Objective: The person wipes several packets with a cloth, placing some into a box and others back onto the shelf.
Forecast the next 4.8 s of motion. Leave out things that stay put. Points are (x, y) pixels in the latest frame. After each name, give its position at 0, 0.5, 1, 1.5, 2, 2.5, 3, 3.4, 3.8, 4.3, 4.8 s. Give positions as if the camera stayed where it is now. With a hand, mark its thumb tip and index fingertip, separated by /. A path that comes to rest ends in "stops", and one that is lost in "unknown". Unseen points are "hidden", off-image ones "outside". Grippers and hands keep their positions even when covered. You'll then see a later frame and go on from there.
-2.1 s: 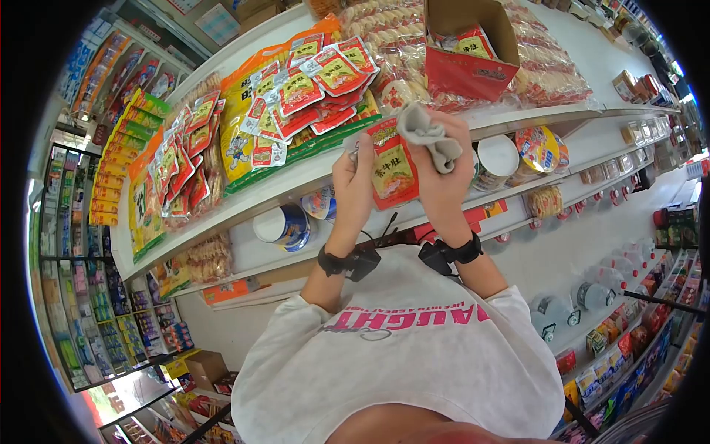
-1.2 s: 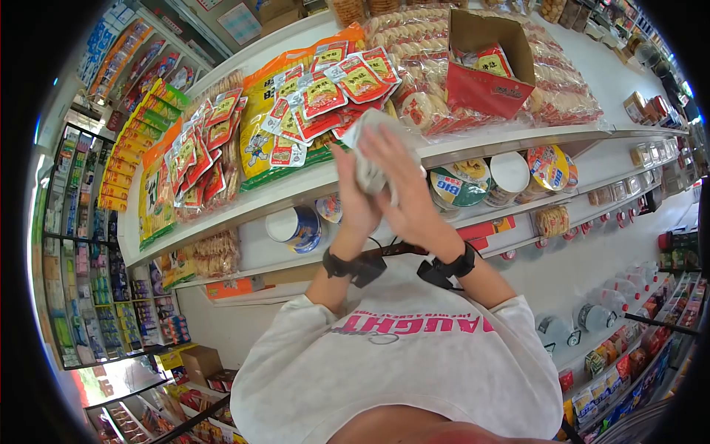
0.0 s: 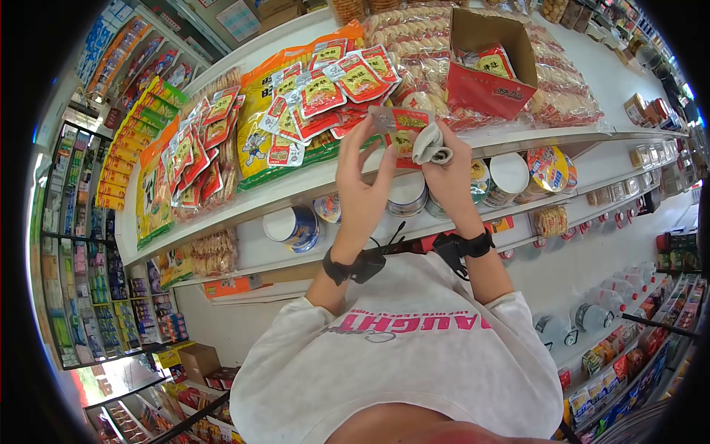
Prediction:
gray cleaning cloth: (430, 145) (386, 148) (368, 175) (372, 156) (360, 167) (421, 145) (393, 145) (415, 153) (439, 137) (436, 148) (426, 157)
red and yellow snack packet: (401, 137) (363, 139) (345, 130) (345, 135) (343, 177) (375, 163) (365, 154) (377, 162) (385, 146) (393, 174) (387, 169)
left hand: (393, 151)/(368, 115) (348, 144)/(373, 123) (309, 129)/(345, 126) (315, 143)/(343, 122) (321, 130)/(352, 131) (342, 128)/(345, 114) (357, 138)/(363, 128) (361, 139)/(364, 144) (368, 139)/(369, 140) (378, 147)/(379, 134) (378, 151)/(375, 143)
right hand: (415, 147)/(419, 129) (373, 171)/(373, 116) (362, 206)/(342, 163) (362, 179)/(352, 131) (360, 195)/(338, 151) (384, 154)/(389, 135) (375, 152)/(389, 109) (384, 161)/(388, 145) (409, 141)/(412, 122) (402, 146)/(413, 130) (393, 159)/(402, 129)

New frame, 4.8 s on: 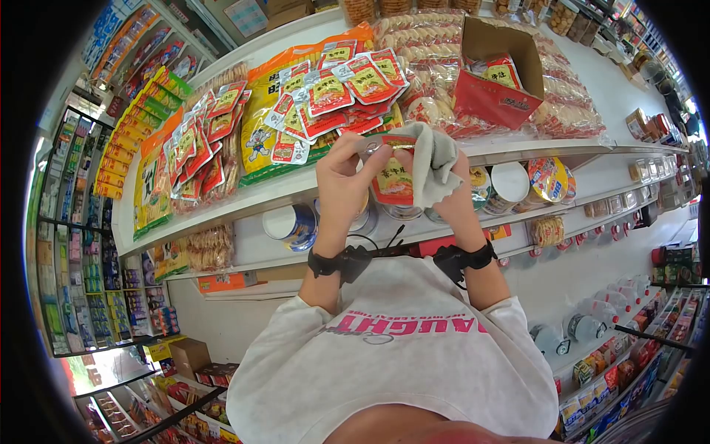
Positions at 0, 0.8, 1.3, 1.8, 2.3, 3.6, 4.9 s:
gray cleaning cloth: (433, 162) (448, 148) (426, 156) (408, 165) (401, 171) (415, 164) (284, 150)
red and yellow snack packet: (394, 172) (393, 152) (392, 155) (387, 156) hidden (363, 157) (278, 136)
left hand: (386, 153)/(383, 146) (382, 151)/(378, 142) (389, 152)/(380, 143) (375, 152)/(382, 109) (371, 140)/(402, 158) (343, 136)/(348, 128) (256, 184)/(241, 169)
right hand: (400, 163)/(410, 133) (409, 150)/(424, 129) (398, 166)/(411, 148) (383, 180)/(402, 126) (387, 174)/(396, 130) (389, 180)/(395, 157) (273, 161)/(276, 140)

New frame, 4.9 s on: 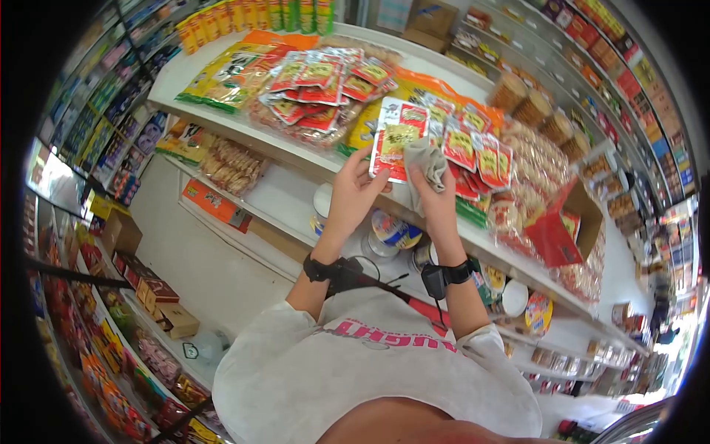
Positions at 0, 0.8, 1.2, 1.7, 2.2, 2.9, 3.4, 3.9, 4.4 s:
gray cleaning cloth: (426, 166) (371, 90) (397, 132) (585, 238) (544, 271) (557, 248) (590, 300) (532, 258) (495, 245)
red and yellow snack packet: (398, 141) (353, 80) (388, 127) stops
red and yellow snack packet: (569, 223) (569, 223) (569, 223) (569, 223) (569, 223) (569, 230) (609, 291) (482, 221) (466, 230)
open red cardboard box: (566, 225) (566, 225) (566, 225) (567, 224) (563, 239) (569, 240) (576, 238) stops
left hand: (387, 170)/(377, 145) (341, 122)/(341, 109) (359, 140)/(363, 132) (457, 203)/(464, 193) (492, 255)/(514, 224) (507, 266)/(532, 247) (512, 263)/(535, 229) (494, 214)/(497, 218) (493, 222)/(489, 215)
right hand: (415, 167)/(421, 152) (358, 95)/(367, 85) (389, 138)/(398, 120) (574, 250)/(600, 234) (534, 280)/(559, 261) (552, 256)/(566, 242) (577, 299)/(592, 296) (523, 263)/(530, 253) (479, 247)/(490, 232)

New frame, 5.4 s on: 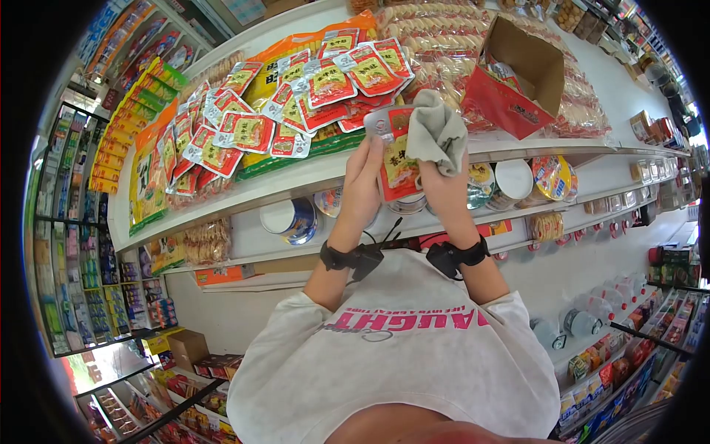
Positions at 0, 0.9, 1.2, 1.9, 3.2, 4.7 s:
gray cleaning cloth: (437, 133) (378, 137) (401, 121) (370, 158) (419, 149) (336, 148)
red and yellow snack packet: (397, 153) (358, 142) (366, 150) (348, 149) (374, 120) (193, 144)
left hand: (376, 139)/(392, 126) (336, 141)/(372, 115) (367, 144)/(376, 125) (313, 148)/(366, 118) (356, 128)/(350, 108) (222, 154)/(209, 143)
right hand: (417, 155)/(439, 114) (365, 163)/(371, 108) (386, 134)/(395, 97) (365, 176)/(361, 124) (409, 159)/(418, 111) (325, 163)/(320, 140)

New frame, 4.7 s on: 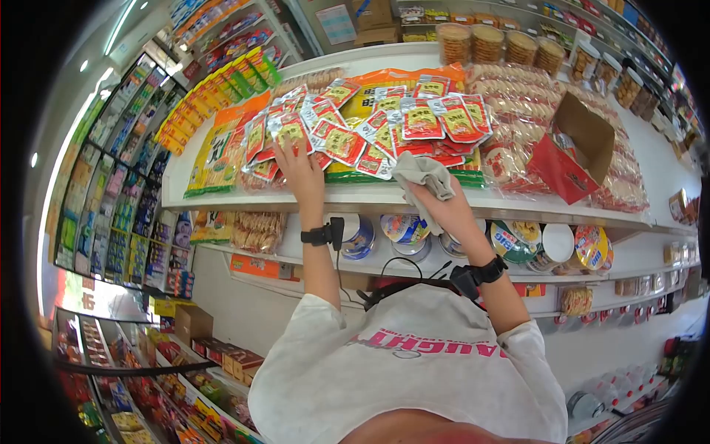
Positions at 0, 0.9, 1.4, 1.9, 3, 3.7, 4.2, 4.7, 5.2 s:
gray cleaning cloth: (424, 176) (576, 202) (572, 169) (570, 196) (574, 196) (603, 194) (556, 209) (548, 200) (475, 210)
red and yellow snack packet: (339, 143) (335, 147) (320, 137) (316, 130) (348, 137) stops
red and yellow snack packet: (291, 134) (293, 119) stops
red and yellow snack packet: hidden hidden hidden hidden (562, 163) (576, 172) (512, 202) (485, 194) (472, 203)
open red cardboard box: (572, 149) (572, 149) (577, 147) (581, 150) (580, 168) (582, 162) (577, 154) stops
left hand: (313, 153)/(304, 139) (337, 145)/(330, 128) (346, 165)/(337, 144) (332, 151)/(321, 130) (533, 214)/(540, 193) (541, 206)/(549, 180) (494, 208)/(500, 186) (471, 201)/(474, 178) (460, 200)/(461, 178)
right hand: (412, 186)/(411, 166) (562, 211)/(584, 179) (567, 179)/(582, 150) (564, 200)/(579, 174) (563, 202)/(578, 180) (595, 199)/(608, 183) (547, 210)/(555, 189) (527, 190)/(557, 169) (462, 223)/(467, 179)

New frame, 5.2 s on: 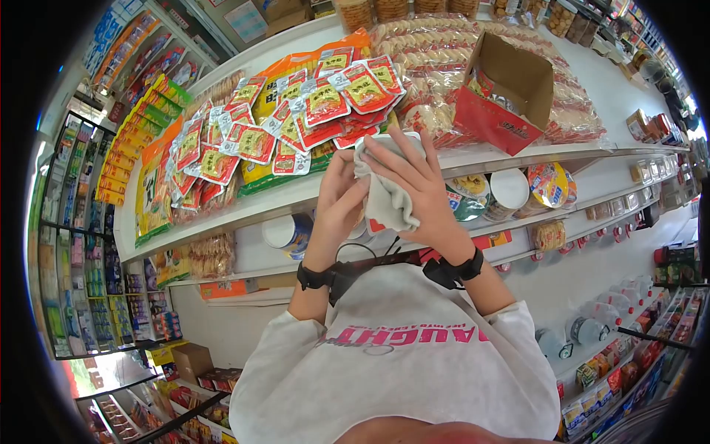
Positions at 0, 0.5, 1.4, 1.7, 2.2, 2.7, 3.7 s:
gray cleaning cloth: (388, 189) (440, 172) (367, 191) (374, 152) (376, 152) (414, 183) (362, 185)
red and yellow snack packet: (385, 181) (384, 171) (363, 146) (383, 194) (368, 174) (352, 153) (353, 145)
left hand: (370, 182)/(366, 157) (367, 167)/(373, 163) (320, 156)/(361, 142) (343, 165)/(376, 146) (330, 160)/(364, 136) (340, 150)/(331, 130) (295, 161)/(340, 133)
right hand: (380, 206)/(368, 158) (418, 159)/(420, 142) (361, 222)/(348, 169) (368, 168)/(367, 128) (368, 185)/(359, 127) (385, 193)/(390, 157) (351, 218)/(332, 163)

